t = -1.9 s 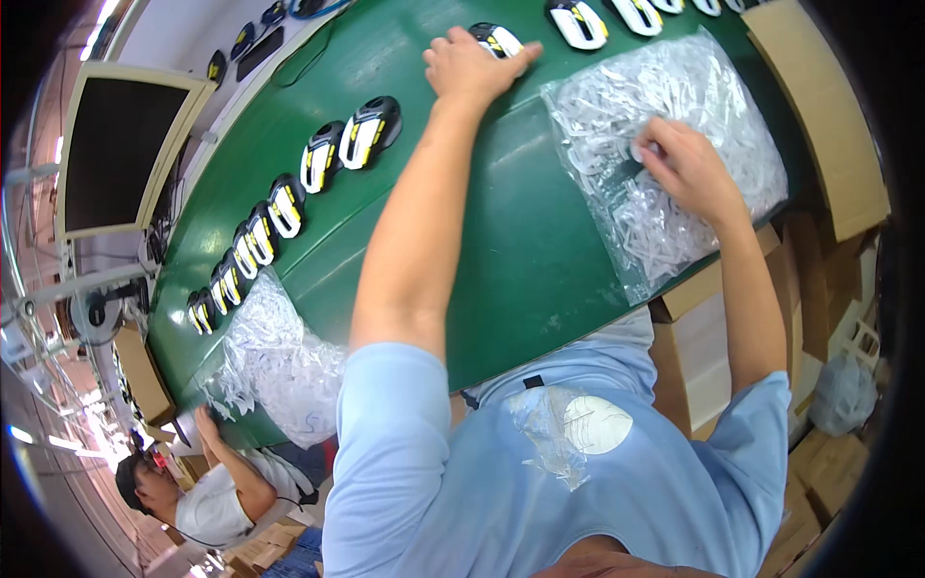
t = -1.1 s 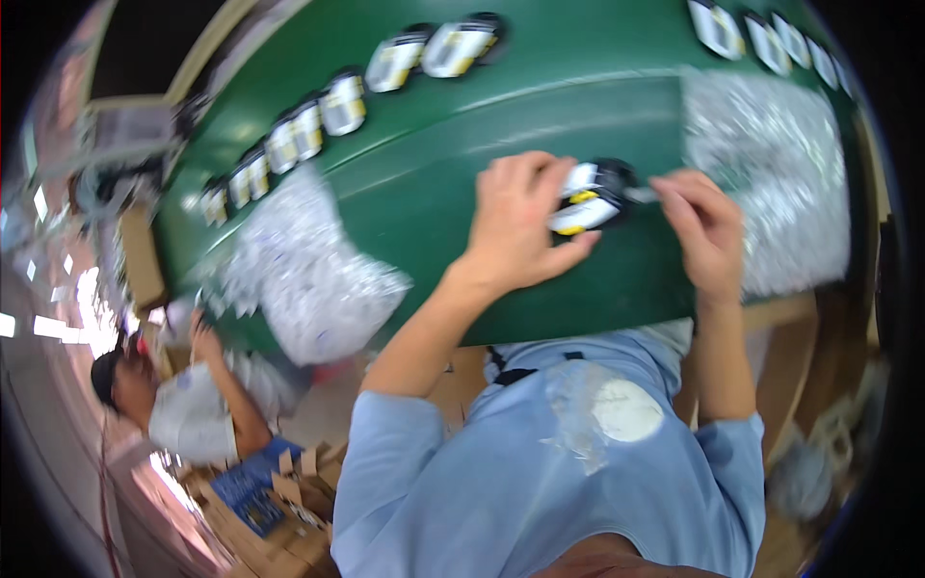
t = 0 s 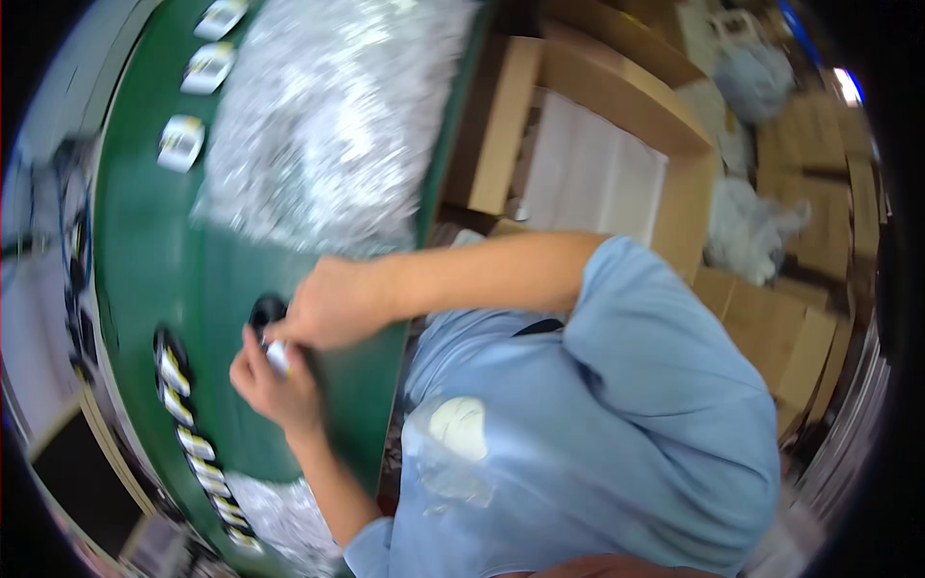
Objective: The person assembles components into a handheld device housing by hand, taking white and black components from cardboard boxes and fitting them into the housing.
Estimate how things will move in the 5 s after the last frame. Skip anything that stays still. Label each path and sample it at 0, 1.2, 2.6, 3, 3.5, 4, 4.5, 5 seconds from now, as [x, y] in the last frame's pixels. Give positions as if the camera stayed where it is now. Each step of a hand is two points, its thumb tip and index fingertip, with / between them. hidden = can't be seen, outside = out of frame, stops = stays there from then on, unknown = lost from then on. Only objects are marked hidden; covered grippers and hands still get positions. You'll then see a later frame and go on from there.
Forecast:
black, white and yellow mouse housing: [272, 332] [275, 341] [284, 343] [282, 345] [279, 347] [283, 342] [289, 341] [291, 338]
left hand: [290, 342]/[246, 327] [294, 351]/[243, 336] [329, 335]/[267, 310] unknown
right hand: [314, 349]/[292, 344] [527, 187]/[523, 186] [331, 305]/[278, 299] [332, 305]/[281, 297] [325, 303]/[277, 298] [330, 305]/[277, 297] [328, 293]/[296, 289] [276, 305]/[262, 296]

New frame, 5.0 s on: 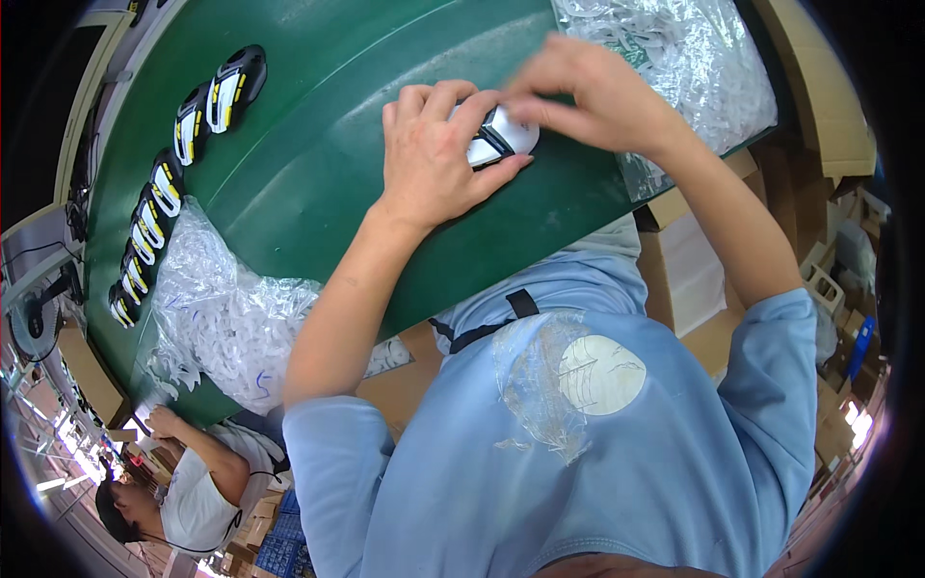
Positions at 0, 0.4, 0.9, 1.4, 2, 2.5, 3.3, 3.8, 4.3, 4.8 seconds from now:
black, white and yellow mouse housing: [484, 137] [475, 138] [248, 36] stops
black, white and yellow mouse housing: outside outside outside outside [446, 80] [446, 80] [469, 109] [399, 117] [408, 118] [434, 122]
white curved mouse cover: [516, 129] [496, 130] [259, 10] stops
small translucent plastic strip: hidden hidden hidden [631, 85] [480, 111] [475, 106] hidden hidden hidden hidden
left hand: [517, 160]/[497, 101] [500, 166]/[481, 106] outside [427, 2]/outside [478, 118]/[487, 109] [473, 118]/[480, 119] [483, 129]/[457, 77] [406, 129]/[388, 81] [409, 132]/[401, 82] [434, 139]/[420, 85]
right hand: [522, 102]/[507, 82] [451, 21]/outside [581, 65]/[589, 51] [616, 93]/[633, 90] [496, 119]/[479, 98] [503, 102]/[496, 90] [511, 132]/[478, 100] [658, 213]/[658, 212] [627, 219]/[633, 215] [633, 220]/[639, 212]

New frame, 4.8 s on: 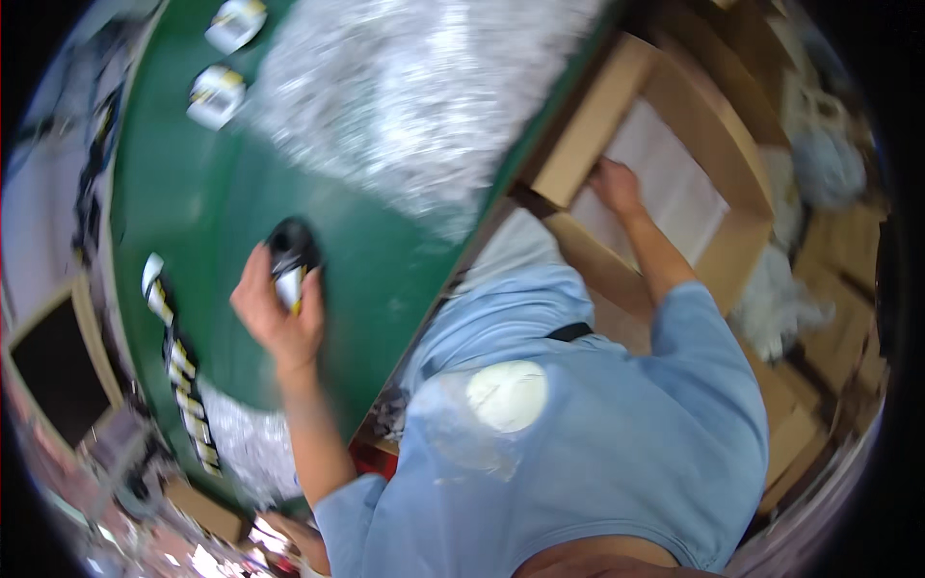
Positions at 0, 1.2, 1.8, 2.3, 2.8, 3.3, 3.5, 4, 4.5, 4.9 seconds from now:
black, white and yellow mouse housing: [292, 264] [298, 278] [300, 278] [294, 281] [298, 273] [302, 275] [304, 276] [166, 285] stops
black, white and yellow mouse housing: [215, 97] [215, 97] [215, 97] [215, 97] [215, 97] [215, 97] [215, 97] [215, 97] [235, 200] [261, 272]
white curved mouse cover: hidden [299, 263] [293, 263] [300, 262] [304, 256] [308, 260] [309, 262] [162, 267] stops
small translucent plastic strip: hidden hidden hidden hidden hidden hidden hidden hidden [383, 130] [310, 304]
left hand: [309, 267]/[265, 245] [354, 267]/[304, 229] [358, 266]/[309, 229] [357, 263]/[306, 228] [365, 255]/[313, 212] [373, 237]/[325, 207] [365, 249]/[321, 221] [185, 200]/[156, 205] [257, 208]/[211, 181] [279, 292]/[323, 289]
right hand: [592, 177]/[595, 164] [353, 198]/[327, 195] [365, 244]/[316, 217] [369, 238]/[323, 215] [371, 228]/[333, 207] [184, 280]/[147, 255] [160, 250]/[128, 238] [383, 104]/[378, 96] [346, 148]/[317, 152] [318, 279]/[284, 287]

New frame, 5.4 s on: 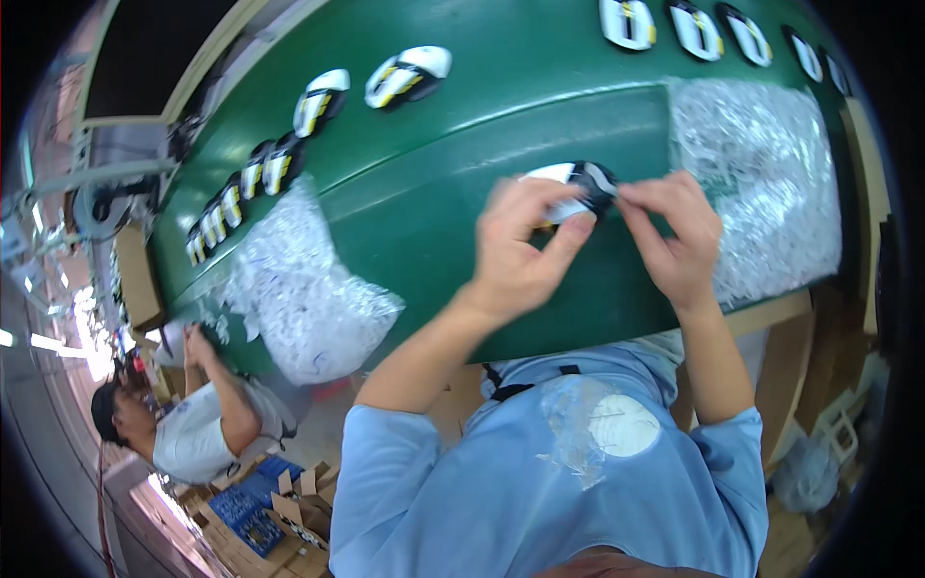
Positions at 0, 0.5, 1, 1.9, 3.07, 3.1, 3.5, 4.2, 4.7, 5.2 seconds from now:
black, white and yellow mouse housing: [567, 194] [567, 195] [537, 183] [503, 170] [571, 199] [571, 199] [574, 206] [576, 203] [574, 210] [582, 213]
white curved mouse cover: hidden hidden hidden [747, 347] [623, 195] [616, 197] [607, 206] [606, 202] [604, 208] [622, 205]
small translucent plastic strip: [601, 181] [576, 197] hidden hidden hidden hidden hidden hidden hidden hidden
left hand: [589, 219]/[579, 189] [581, 218]/[579, 159] [539, 195]/[544, 148] [517, 189]/[512, 130] [593, 261]/[586, 208] [589, 251]/[579, 191] [582, 238]/[575, 174] [596, 238]/[586, 171] [598, 244]/[587, 174] [599, 255]/[590, 172]
right hand: [619, 205]/[621, 194] [596, 208]/[588, 190] [568, 250]/[561, 224] [747, 351]/[758, 337] [654, 199]/[641, 171] [642, 204]/[631, 177] [612, 232]/[612, 194] [615, 224]/[607, 187] [610, 215]/[607, 165] [612, 238]/[614, 177]

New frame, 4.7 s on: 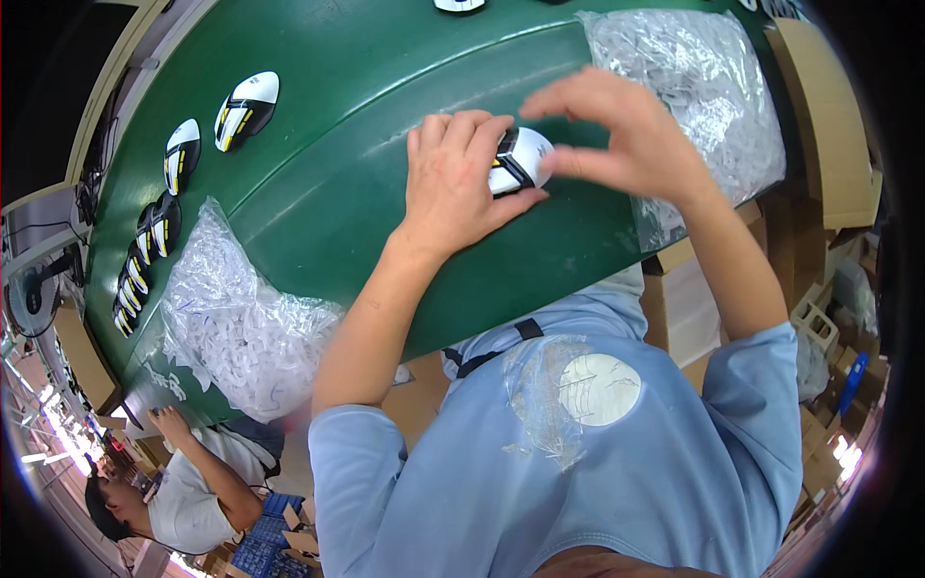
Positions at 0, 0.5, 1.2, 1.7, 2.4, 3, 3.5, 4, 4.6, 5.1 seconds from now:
black, white and yellow mouse housing: [503, 163] [511, 165] [506, 162] [506, 163] [515, 180] stops
white curved mouse cover: [533, 156] [546, 143] [531, 152] [536, 158] [543, 164] [560, 160] [540, 167] stops
left hand: [535, 194]/[509, 124] [538, 205]/[512, 121] [545, 207]/[516, 118] [541, 187]/[520, 132] [538, 214]/[514, 144] [538, 220]/[518, 147] [546, 218]/[520, 150] [533, 206]/[523, 135] [544, 191]/[532, 133] [546, 191]/[532, 138]
right hand: [546, 160]/[532, 108] [551, 184]/[539, 121] [554, 170]/[541, 135] [547, 148]/[531, 111] [552, 194]/[539, 150] [578, 205]/[565, 140] [561, 209]/[546, 160] [556, 198]/[540, 149] [560, 189]/[549, 143] [560, 93]/[543, 53]

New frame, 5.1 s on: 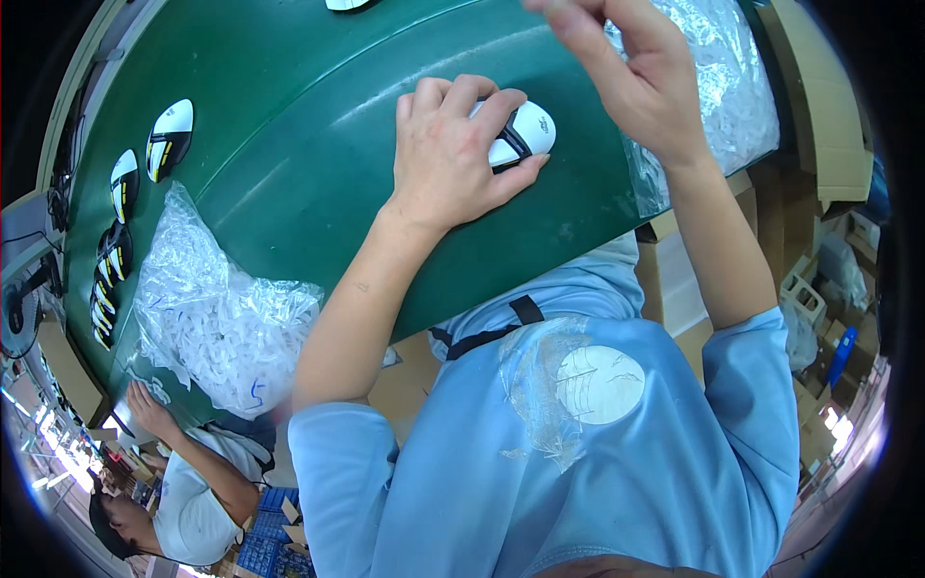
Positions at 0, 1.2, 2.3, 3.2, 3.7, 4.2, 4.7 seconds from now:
black, white and yellow mouse housing: [502, 137] [507, 130] [211, 106] stops
black, white and yellow mouse housing: [348, 3] [348, 3] [354, 29] [487, 118] [468, 126] [439, 116] [434, 112]
white curved mouse cover: [533, 127] [537, 122] [221, 81] stops
left hand: [532, 155]/[515, 100] [530, 153]/[500, 98] [378, 48]/[317, 7] [495, 149]/[488, 85] [453, 145]/[436, 88] [417, 129]/[401, 73] [417, 124]/[392, 68]

